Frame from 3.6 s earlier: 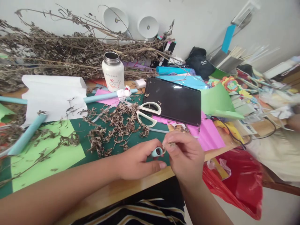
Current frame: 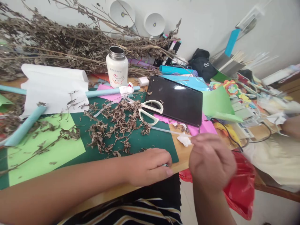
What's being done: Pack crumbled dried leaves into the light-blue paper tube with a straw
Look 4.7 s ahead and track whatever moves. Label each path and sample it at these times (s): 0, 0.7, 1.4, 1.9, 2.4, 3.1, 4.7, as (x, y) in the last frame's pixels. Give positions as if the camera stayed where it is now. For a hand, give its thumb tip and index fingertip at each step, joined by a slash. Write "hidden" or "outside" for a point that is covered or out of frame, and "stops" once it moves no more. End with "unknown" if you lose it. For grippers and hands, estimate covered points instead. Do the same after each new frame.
light-blue paper tube: (165, 165) (131, 113) (147, 142) (140, 130) (144, 140) (145, 135) (158, 161)
pinch of dried leaves: (145, 129) (144, 129) (164, 137) (160, 137) (161, 139) (162, 144) (162, 158)
left hand: (172, 172)/(165, 173) (143, 112)/(139, 116) (157, 145)/(163, 136) (156, 134)/(154, 132) (156, 138)/(160, 141) (160, 143)/(155, 146) (169, 164)/(182, 156)
right hand: (196, 146)/(188, 148) (141, 131)/(145, 125) (166, 131)/(167, 129) (159, 144)/(163, 134) (161, 140)/(163, 139) (160, 147)/(161, 147) (167, 165)/(162, 168)

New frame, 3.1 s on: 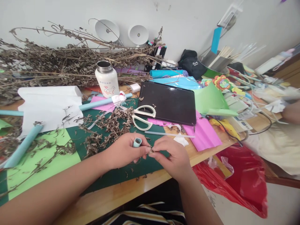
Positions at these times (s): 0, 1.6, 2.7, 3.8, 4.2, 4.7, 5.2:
light-blue paper tube: (137, 142) (153, 166) (155, 169) (155, 170) (156, 167) stops
pinch of dried leaves: (152, 150) (151, 165) hidden hidden (156, 167) stops
left hand: (152, 149)/(147, 152) (163, 169)/(175, 160) (162, 175)/(170, 172) (163, 171)/(173, 166) (164, 171)/(172, 159) (162, 171)/(170, 159) (161, 171)/(169, 159)
right hand: (152, 152)/(153, 153) (160, 170)/(155, 174) (161, 176)/(155, 172) (163, 176)/(154, 169) (165, 179)/(160, 176) (164, 185)/(159, 178) (162, 179)/(158, 172)

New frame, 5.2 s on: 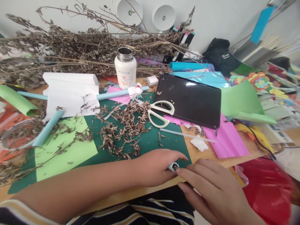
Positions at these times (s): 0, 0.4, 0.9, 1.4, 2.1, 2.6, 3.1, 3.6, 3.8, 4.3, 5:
light-blue paper tube: (173, 167) (178, 172) (178, 175) (142, 116) (132, 109) (141, 120) (145, 123) (148, 132) (146, 136) (131, 109) (165, 157)
pinch of dried leaves: hidden hidden hidden hidden (145, 123) (158, 114) (158, 123) (159, 128) (160, 131) (164, 141) (171, 158)
left hand: (179, 173)/(188, 161) (179, 175)/(190, 165) (181, 178)/(188, 170) (157, 123)/(151, 127) (146, 113)/(142, 115) (157, 129)/(154, 117) (140, 121)/(148, 121) (144, 127)/(148, 126) (144, 131)/(146, 132) (129, 109)/(133, 106) (183, 166)/(180, 166)
right hand: (183, 183)/(177, 175) (194, 185)/(180, 175) (211, 186)/(192, 175) (159, 130)/(160, 132) (147, 129)/(144, 126) (161, 118)/(160, 113) (161, 121)/(161, 121) (153, 131)/(151, 124) (155, 130)/(152, 133) (184, 128)/(179, 130) (175, 159)/(176, 161)

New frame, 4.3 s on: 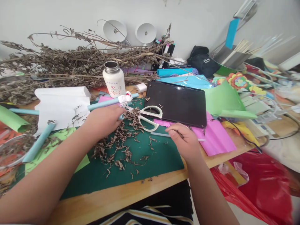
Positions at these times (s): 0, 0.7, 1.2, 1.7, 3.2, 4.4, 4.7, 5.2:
light-blue paper tube: (121, 117) (153, 160) (154, 161) hidden hidden hidden hidden hidden
translucent plastic straw: (166, 135) (166, 135) (166, 135) (166, 135) (166, 135) (166, 135) (166, 135) (184, 124)
pinch of dried leaves: (150, 145) (156, 160) (154, 160) (156, 163) (162, 158) hidden hidden hidden
left hand: (119, 117)/(123, 113) (169, 168)/(168, 168) (169, 178)/(166, 167) (157, 158)/(157, 167) (161, 171)/(160, 166) (154, 169)/(151, 175) (162, 170)/(156, 172) (164, 163)/(158, 176)
right hand: (170, 131)/(166, 133) (160, 161)/(160, 162) (162, 166)/(156, 167) (159, 164)/(158, 164) (164, 171)/(164, 162) (147, 166)/(152, 159) (163, 164)/(169, 148) (190, 130)/(187, 132)

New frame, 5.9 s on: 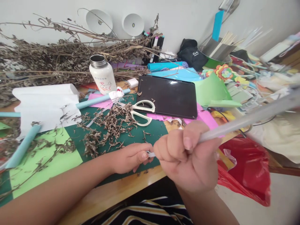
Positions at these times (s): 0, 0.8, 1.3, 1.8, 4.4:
light-blue paper tube: (148, 154) (147, 160) stops
left hand: (150, 154)/(150, 164) (155, 173)/(157, 172) unknown
right hand: (219, 137)/(200, 156) (174, 150)/(164, 164) (193, 180)/(169, 180) unknown

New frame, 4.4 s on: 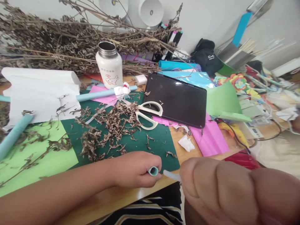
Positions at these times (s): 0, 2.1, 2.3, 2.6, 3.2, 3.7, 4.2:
translucent plastic straw: (174, 176) hidden (219, 168) (193, 132) (176, 143) stops
dried leaf fragment: (170, 154) (170, 154) (170, 154) (170, 154) (170, 154) (165, 162) (155, 179)
left hand: (160, 177)/(154, 177) (154, 178)/(155, 179) (155, 178)/(150, 179) (154, 180)/(149, 180) (156, 180)/(150, 180) (156, 181)/(149, 181) (150, 182)/(150, 185)

